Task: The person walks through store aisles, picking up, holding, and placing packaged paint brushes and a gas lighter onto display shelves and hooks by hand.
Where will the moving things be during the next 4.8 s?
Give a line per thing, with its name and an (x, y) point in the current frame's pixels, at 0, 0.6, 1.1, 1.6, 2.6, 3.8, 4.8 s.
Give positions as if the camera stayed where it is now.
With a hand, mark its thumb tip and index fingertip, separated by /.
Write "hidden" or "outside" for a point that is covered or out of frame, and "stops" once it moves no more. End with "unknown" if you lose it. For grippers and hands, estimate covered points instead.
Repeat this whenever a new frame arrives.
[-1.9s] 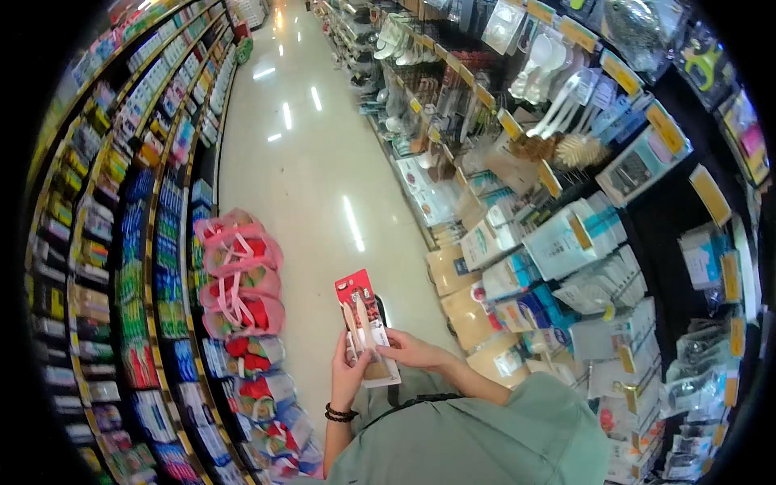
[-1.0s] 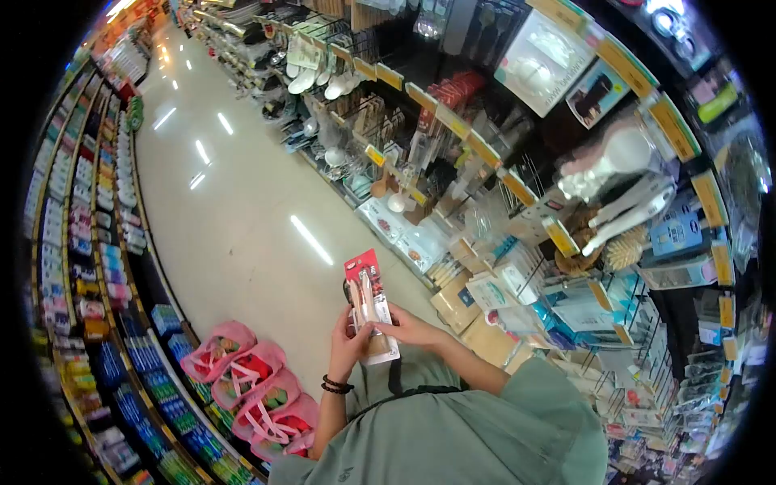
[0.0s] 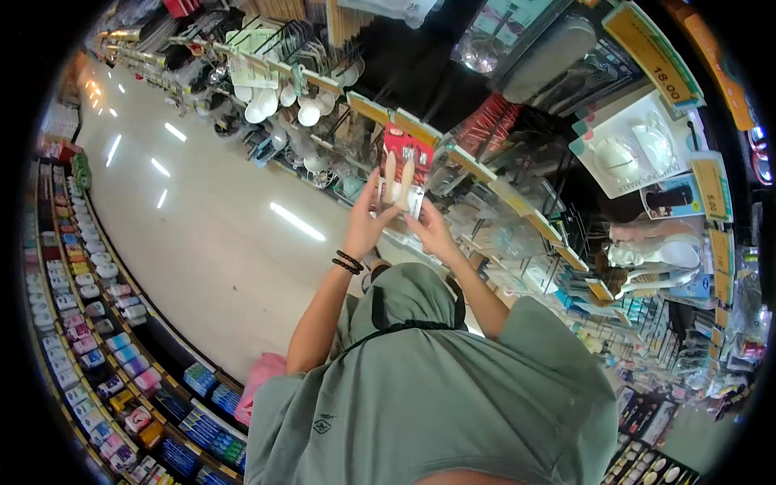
red carded two-brush pack: (403, 173) (411, 154) (427, 132) (441, 106) (444, 105) hidden hidden
left hand: (397, 210)/(377, 173) (402, 179)/(390, 141) (413, 164)/(410, 140) (423, 139)/(425, 115) (406, 139)/(406, 125) (492, 414)/(497, 409) (589, 443)/(589, 443)
right hand: (406, 216)/(405, 197) (410, 190)/(410, 176) (411, 182)/(440, 166) (414, 145)/(413, 138) (378, 265)/(371, 258) (502, 430)/(502, 422) (584, 449)/(583, 446)

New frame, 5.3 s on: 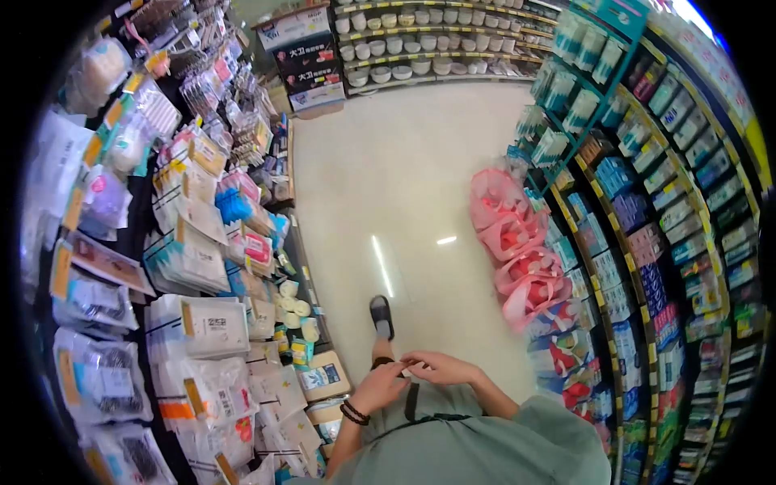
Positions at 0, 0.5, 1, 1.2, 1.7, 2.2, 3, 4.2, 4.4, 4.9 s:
red carded two-brush pack: hidden hidden hidden hidden (286, 3) (286, 3) (286, 1) (278, 22) (281, 30) (303, 49)
left hand: (407, 382)/(407, 365) (335, 180)/(335, 169) (346, 112)/(348, 112) (340, 80)/(340, 79) (325, 63)/(326, 63) (305, 29)/(306, 28) outside (296, 15)/(293, 11) (301, 17)/(296, 16) (315, 30)/(313, 36)
right hand: (412, 370)/(402, 361) (352, 177)/(349, 178) (349, 102)/(348, 107) (338, 70)/(336, 75) (322, 53)/(320, 56) (305, 26)/(304, 28) outside (288, 10)/(282, 14) (293, 15)/(287, 21) (304, 29)/(300, 38)

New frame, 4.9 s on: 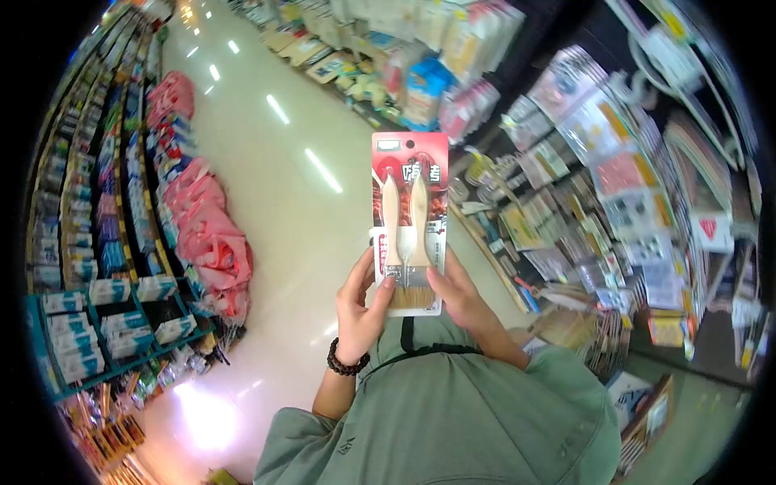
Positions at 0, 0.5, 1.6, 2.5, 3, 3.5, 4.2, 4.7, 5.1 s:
red carded two-brush pack: (409, 224) (298, 108) (225, 35) (205, 12) (198, 0) outside outside outside outside
left hand: (390, 279)/(374, 246) (288, 139)/(276, 126) (213, 37)/(212, 39) (199, 15)/(198, 17) (192, 4)/(191, 5) outside outside outside outside
right hand: (427, 269)/(420, 233) (310, 110)/(304, 101) (226, 33)/(226, 36) (204, 9)/(204, 11) outside outside outside outside outside

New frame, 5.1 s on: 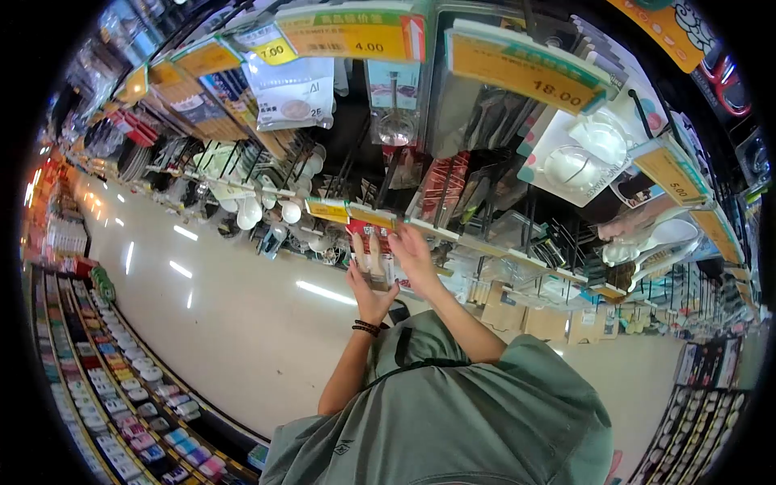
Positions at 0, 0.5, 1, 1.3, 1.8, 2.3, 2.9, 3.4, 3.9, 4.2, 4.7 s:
red carded two-brush pack: (371, 249) (374, 247) (375, 239) (377, 239) (391, 196) (404, 176) hidden hidden hidden hidden hidden
left hand: (396, 284)/(350, 259) (392, 278)/(355, 244) (394, 273)/(359, 239) (389, 276)/(355, 241) (398, 250)/(369, 217) (406, 244)/(377, 215) (458, 387)/(469, 377) (553, 438)/(562, 433) (631, 422)/(636, 419) (646, 428)/(649, 427) (678, 418)/(679, 417)
right hand: (387, 240)/(391, 220) (389, 238)/(383, 233) (389, 240)/(389, 227) (390, 238)/(385, 231) (392, 238)/(389, 229) (405, 301)/(398, 295) (515, 403)/(508, 396) (561, 447)/(558, 442) (605, 444)/(603, 441) (630, 437)/(628, 433) (672, 422)/(670, 420)

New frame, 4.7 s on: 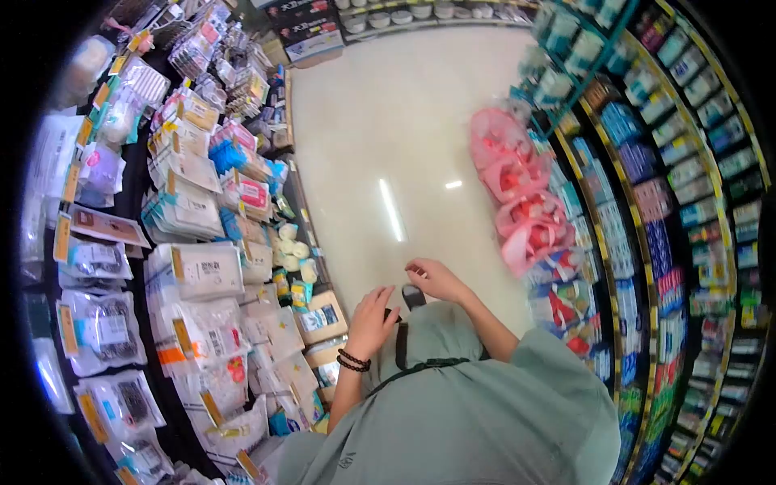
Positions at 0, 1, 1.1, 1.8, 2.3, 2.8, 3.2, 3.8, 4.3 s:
left hand: (398, 310)/(391, 288) (306, 45)/(306, 38) (313, 41)/(313, 33) outside outside outside outside outside outside
right hand: (409, 275)/(408, 270) (315, 40)/(311, 43) (319, 34)/(317, 37) outside outside outside outside outside outside

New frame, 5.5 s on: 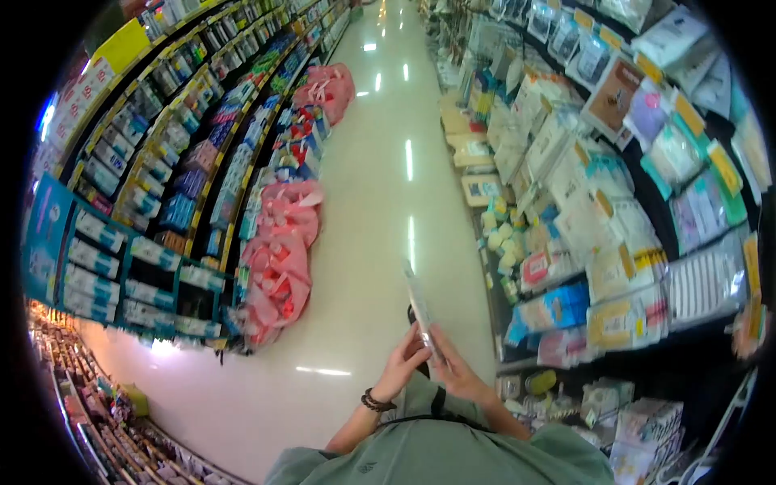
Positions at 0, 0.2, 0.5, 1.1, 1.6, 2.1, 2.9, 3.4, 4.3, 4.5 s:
red carded two-brush pack: (420, 309) (421, 235) (428, 151) (419, 74) (404, 62) (399, 34) (402, 17) (419, 17) (447, 13) (448, 13)
left hand: (429, 353)/(423, 325) (427, 267)/(422, 246) (438, 168)/(429, 149) (428, 69)/(423, 66) (407, 51)/(405, 53) (402, 25)/(400, 27) (404, 10)/(405, 12) (417, 6)/(417, 7) (444, 4)/(444, 2) (445, 3)/(445, 0)
right hand: (434, 364)/(435, 329) (433, 282)/(433, 245) (437, 170)/(441, 138) (427, 69)/(430, 57) (408, 51)/(409, 46) (402, 25)/(404, 23) (411, 12)/(411, 10) (414, 11)/(417, 12) (441, 11)/(441, 12) (443, 11)/(443, 12)

